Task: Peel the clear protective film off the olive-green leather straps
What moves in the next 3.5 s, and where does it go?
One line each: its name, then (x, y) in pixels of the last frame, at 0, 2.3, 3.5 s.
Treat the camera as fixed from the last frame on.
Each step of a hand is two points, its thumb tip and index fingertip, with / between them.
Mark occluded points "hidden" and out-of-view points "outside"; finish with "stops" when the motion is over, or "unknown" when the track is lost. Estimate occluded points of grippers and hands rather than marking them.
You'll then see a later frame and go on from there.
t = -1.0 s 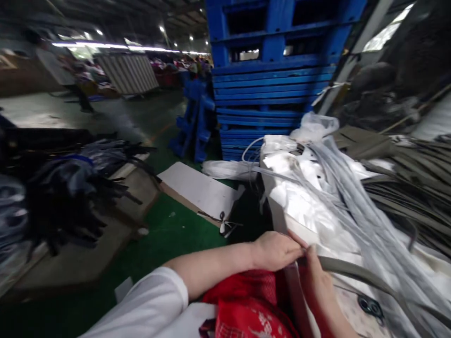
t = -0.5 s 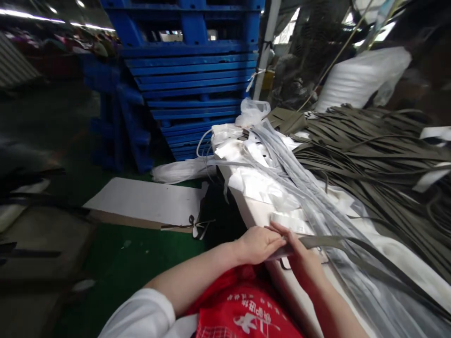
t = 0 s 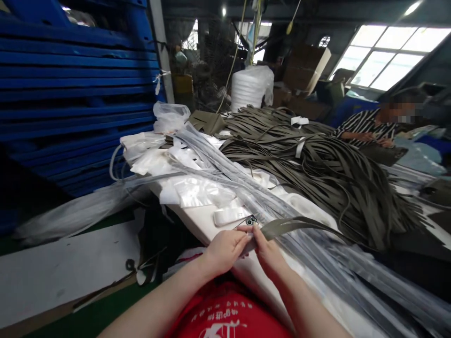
olive-green leather strap: (285, 225) (345, 152) (353, 127)
left hand: (250, 238)/(243, 256) (298, 175)/(286, 193) (326, 138)/(304, 166)

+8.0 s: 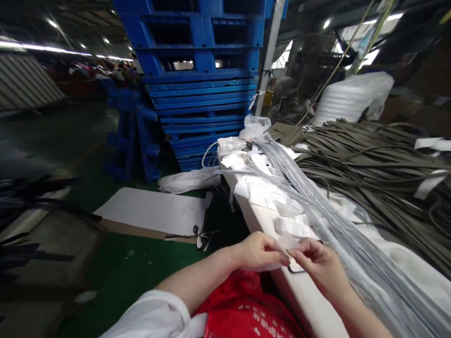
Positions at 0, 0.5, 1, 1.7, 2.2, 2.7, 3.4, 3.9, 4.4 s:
clear plastic film strip: (288, 246) (284, 274) (289, 273) (317, 299) (309, 289) (288, 261) (262, 229) (270, 240) (256, 271)
clear plastic film strip: hidden hidden hidden hidden hidden hidden (298, 209) (295, 223) (289, 246)
left hand: (292, 263)/(291, 264) (290, 292)/(278, 295) (291, 285)/(277, 285) (320, 311)/(312, 317) (311, 307)/(305, 313) (291, 273)/(290, 285) (268, 231)/(269, 248) (270, 240)/(272, 242) (247, 277)/(248, 289)
right hand: (289, 250)/(297, 261) (281, 277)/(292, 291) (336, 323)/(335, 324) (328, 318)/(322, 309) (311, 297)/(312, 309) (296, 243)/(295, 240) (302, 210)/(303, 223) unknown

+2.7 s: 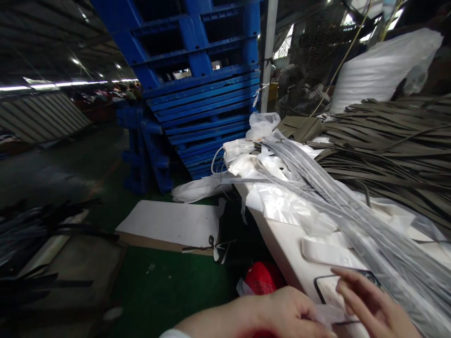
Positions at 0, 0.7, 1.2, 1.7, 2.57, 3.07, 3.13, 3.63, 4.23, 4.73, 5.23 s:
clear plastic film strip: (329, 315) (285, 263) (298, 283) outside (184, 307) (178, 296) (193, 290) (269, 332) (273, 334) (286, 330) outside
clear plastic film strip: hidden (330, 226) (329, 252) (328, 296) (269, 265) (275, 297) (269, 298) (287, 285) (272, 300) (293, 279) (297, 295)
left hand: outside (293, 270)/(297, 289) (299, 285)/(301, 284) outside (166, 282)/(153, 298) (171, 294)/(160, 304) (179, 290)/(172, 300) (298, 306)/(298, 323) outside outside outside
right hand: (338, 289)/(333, 277) (336, 229)/(339, 245) unknown

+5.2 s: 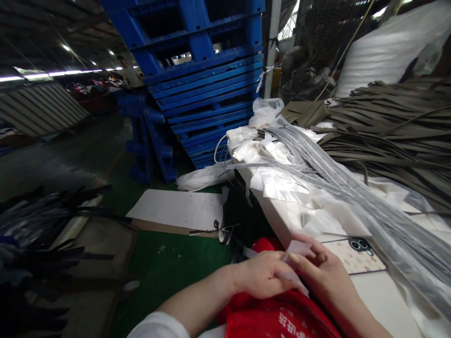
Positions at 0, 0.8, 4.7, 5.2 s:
clear plastic film strip: (295, 281) (299, 266) (289, 232) (269, 211)
left hand: (297, 284)/(306, 299) (307, 273)/(313, 284) (289, 272)/(278, 263) (273, 232)/(268, 241)
right hand: (294, 252)/(292, 234) (311, 272)/(308, 257) unknown

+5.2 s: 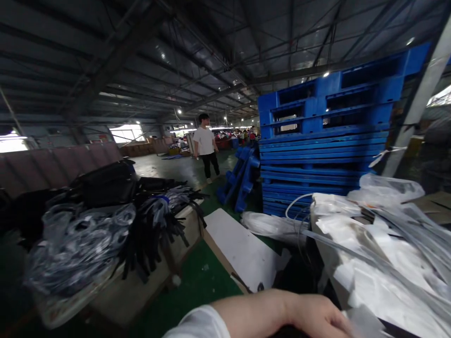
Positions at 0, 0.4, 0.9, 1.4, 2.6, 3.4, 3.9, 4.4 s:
clear plastic film strip: (363, 322) (335, 327) outside outside outside outside outside outside
left hand: outside (355, 303)/(350, 320) outside outside outside outside outside outside

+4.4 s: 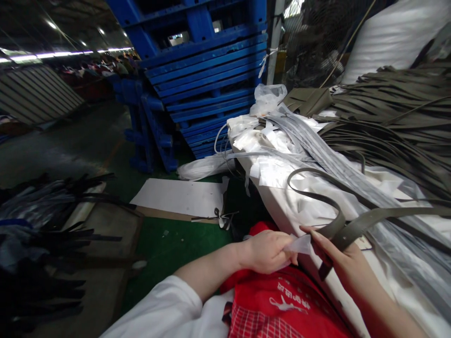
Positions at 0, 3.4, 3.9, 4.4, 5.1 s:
clear plastic film strip: (299, 245) (284, 245) (286, 248) (288, 251) (288, 257)
olive-green leather strap: (370, 218) (364, 214) (373, 226) (385, 243) (357, 241)
olive-green leather strap: (307, 192) (290, 180) (291, 177) (291, 175) (287, 176)
left hand: (292, 255)/(294, 267) (304, 248)/(304, 254) unknown
right hand: (313, 235)/(303, 229) (318, 237)/(316, 227) unknown

